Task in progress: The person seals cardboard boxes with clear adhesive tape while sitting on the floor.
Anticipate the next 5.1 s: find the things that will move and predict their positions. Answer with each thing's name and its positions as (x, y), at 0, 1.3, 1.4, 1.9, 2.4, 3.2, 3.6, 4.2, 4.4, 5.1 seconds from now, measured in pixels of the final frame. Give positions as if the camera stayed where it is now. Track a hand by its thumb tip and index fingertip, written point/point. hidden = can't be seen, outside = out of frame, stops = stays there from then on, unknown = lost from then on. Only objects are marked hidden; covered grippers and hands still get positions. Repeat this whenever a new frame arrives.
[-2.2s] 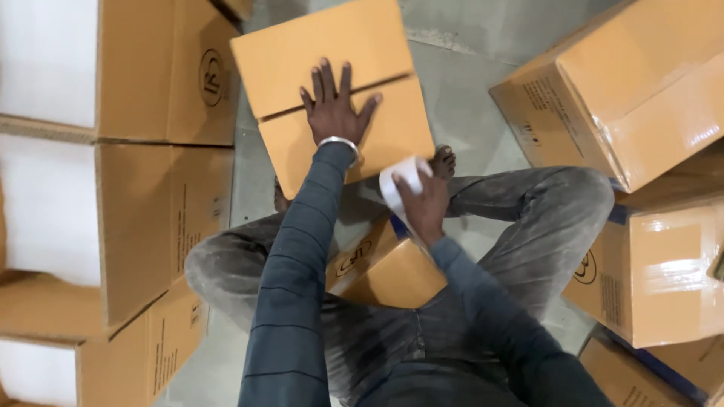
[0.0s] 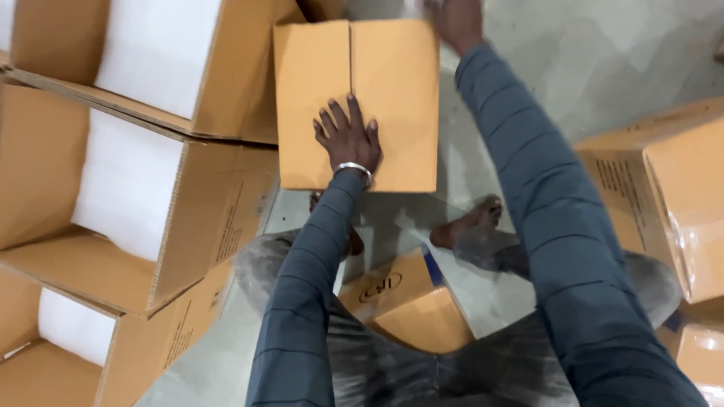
small brown cardboard box: (356, 107) (407, 149) (407, 154) (408, 152) (409, 152) (409, 153) (410, 151) (417, 154) stops
roll of clear tape: hidden (429, 109) (431, 112) (431, 108) (430, 110) (415, 128) (404, 135) (402, 130) (402, 129) (410, 127)
left hand: (374, 125)/(349, 98) (411, 163)/(407, 141) (412, 163)/(408, 142) (411, 164)/(407, 141) (410, 166)/(407, 144) (402, 167)/(389, 146) (388, 166)/(383, 140) (379, 114)/(376, 105) (399, 102)/(400, 101) (403, 60)/(395, 73)
right hand: (422, 7)/outside (432, 128)/(435, 114) (431, 128)/(435, 114) (430, 125)/(433, 115) (429, 129)/(432, 118) (419, 138)/(425, 126) (412, 152)/(419, 136) (406, 141)/(411, 130) (405, 143)/(413, 133) (408, 165)/(417, 134)

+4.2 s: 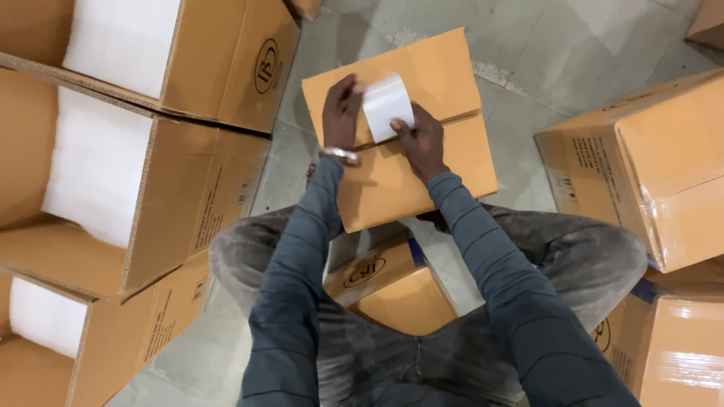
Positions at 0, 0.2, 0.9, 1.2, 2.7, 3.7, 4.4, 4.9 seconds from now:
small brown cardboard box: (402, 133) (402, 133) (402, 133) (402, 133) (401, 134) (385, 80) (390, 89) (390, 85)
roll of clear tape: (387, 107) (386, 106) (395, 105) (399, 107) (396, 109) (384, 44) (418, 185) (419, 191)
left hand: (362, 91)/(360, 82) (383, 78)/(385, 77) (387, 34)/(379, 48) (377, 18)/(370, 34) (385, 66)/(403, 22) (380, 118)/(359, 80) (373, 115)/(358, 82) (372, 115)/(359, 82)
right hand: (391, 117)/(396, 106) (390, 119)/(398, 110) (394, 143)/(402, 111) (398, 145)/(411, 106) (396, 130)/(403, 116) (388, 57)/(388, 50) (410, 165)/(419, 171) (418, 185)/(420, 183)

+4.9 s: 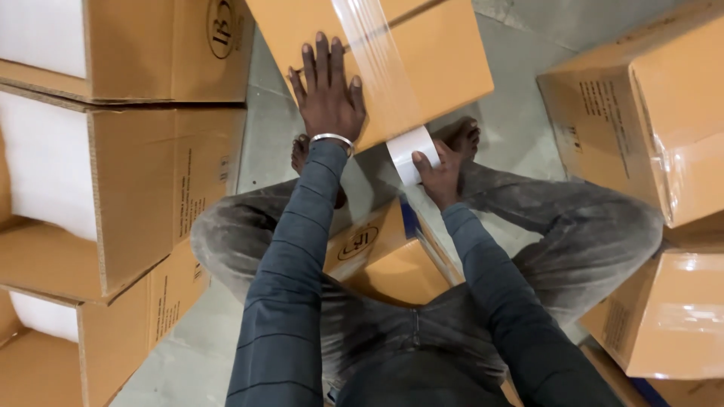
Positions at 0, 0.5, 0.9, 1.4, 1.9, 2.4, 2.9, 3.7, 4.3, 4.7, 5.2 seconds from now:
small brown cardboard box: (368, 38) (367, 54) (364, 34) (355, 39) (354, 19) (356, 38) (369, 43) (389, 94) (388, 112) stops
roll of clear tape: (414, 156) (409, 151) (404, 154) (400, 157) (509, 93) (477, 50) (491, 58) (541, 117) (374, 156) (336, 142) (343, 136)
left hand: (353, 74)/(333, 35) (400, 123)/(402, 96) (415, 126)/(412, 115) (418, 124)/(413, 125) (410, 115)/(414, 107) (391, 136)/(408, 115) (441, 141)/(439, 111) (404, 161)/(404, 122) (327, 122)/(314, 99) (319, 126)/(315, 112) (296, 115)/(317, 112)
right hand: (412, 150)/(414, 146) (407, 136)/(410, 131) (405, 141)/(425, 115) (406, 137)/(407, 126) (488, 96)/(491, 91) (430, 73)/(435, 72) (466, 65)/(469, 57) (558, 95)/(546, 100) (378, 155)/(364, 131) (327, 144)/(308, 92) (328, 137)/(315, 80)

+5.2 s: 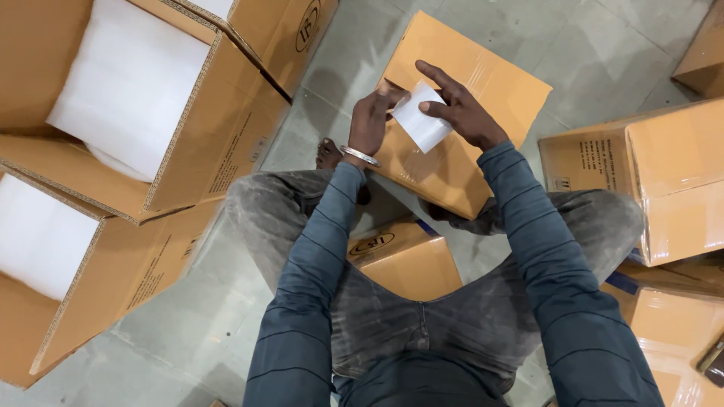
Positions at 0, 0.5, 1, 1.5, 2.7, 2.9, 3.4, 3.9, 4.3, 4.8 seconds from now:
small brown cardboard box: (452, 116) (452, 116) (452, 116) (452, 116) (436, 113) (439, 121) (445, 118) (445, 123) (459, 127) (479, 115)
roll of clear tape: (423, 116) (421, 122) (413, 121) (437, 108) (413, 105) (413, 106) (433, 97) (537, 171) (524, 177) (522, 170)
left hand: (389, 91)/(401, 96) (395, 95)/(401, 92) (402, 99)/(401, 93) (369, 67)/(372, 74) (367, 80)/(378, 78) (369, 83)/(376, 99) (383, 60)/(371, 76) (376, 56)/(360, 87) (386, 57)/(369, 92) (456, 163)/(469, 119)
right hand: (420, 108)/(418, 64) (418, 115)/(413, 71) (408, 127)/(407, 76) (416, 99)/(421, 83) (396, 87)/(399, 84) (395, 86)/(398, 84) (426, 100)/(416, 76) (525, 165)/(520, 163) (511, 172)/(509, 167) (509, 163)/(507, 158)

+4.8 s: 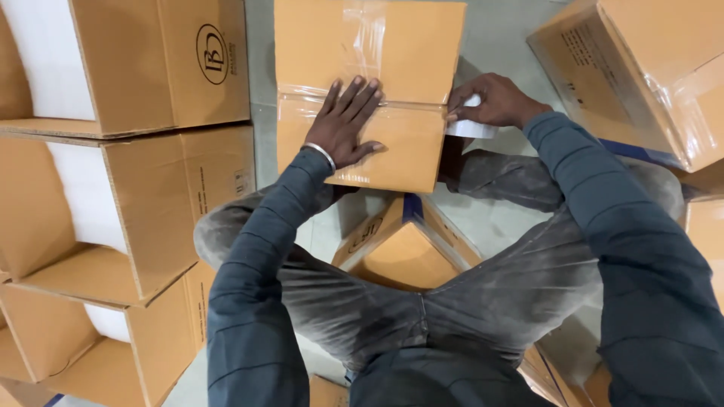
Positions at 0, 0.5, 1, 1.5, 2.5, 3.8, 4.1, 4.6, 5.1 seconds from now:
small brown cardboard box: (364, 99) (353, 54) (351, 25) (358, 3) hidden (354, 74) (341, 74) (346, 72) (345, 67)
roll of clear tape: (472, 118) (448, 114) (440, 115) (435, 112) (444, 102) (441, 91) (436, 112) (435, 109) (585, 91)
left hand: (382, 148)/(378, 93) (378, 94)/(371, 34) (387, 50)/outside (419, 5)/outside unknown
right hand: (452, 117)/(450, 110) (430, 112)/(428, 109) (421, 110)/(423, 109) (418, 108)/(419, 106) (420, 105)/(422, 99) (426, 93)/(428, 77) (424, 89)/(423, 63) (428, 89)/(424, 80) (588, 76)/(591, 75)

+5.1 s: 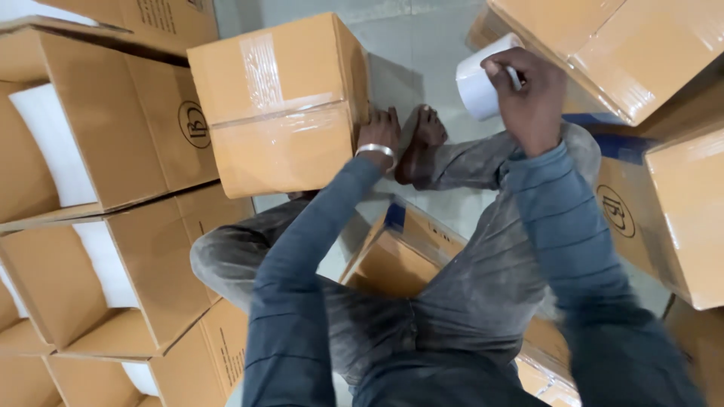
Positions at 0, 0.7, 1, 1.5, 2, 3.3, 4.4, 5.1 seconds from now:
small brown cardboard box: (281, 111) (278, 113) (271, 117) (266, 142) (269, 133) (309, 138) hidden (307, 119)
roll of clear tape: (490, 78) (453, 86) (435, 88) (376, 129) (343, 121) (336, 99) (417, 153) (415, 147)
left hand: (388, 133)/(384, 104) (407, 144)/(413, 122) (252, 149)/(204, 153) (294, 157)/(245, 151) (325, 100)/(334, 94) (287, 37)/(296, 27) unknown
right hand: (486, 65)/(490, 64) (442, 70)/(445, 68) (424, 72)/(429, 71) (369, 100)/(369, 99) (338, 122)/(336, 73) (337, 132)/(328, 79) (406, 156)/(408, 149) (404, 148)/(409, 143)

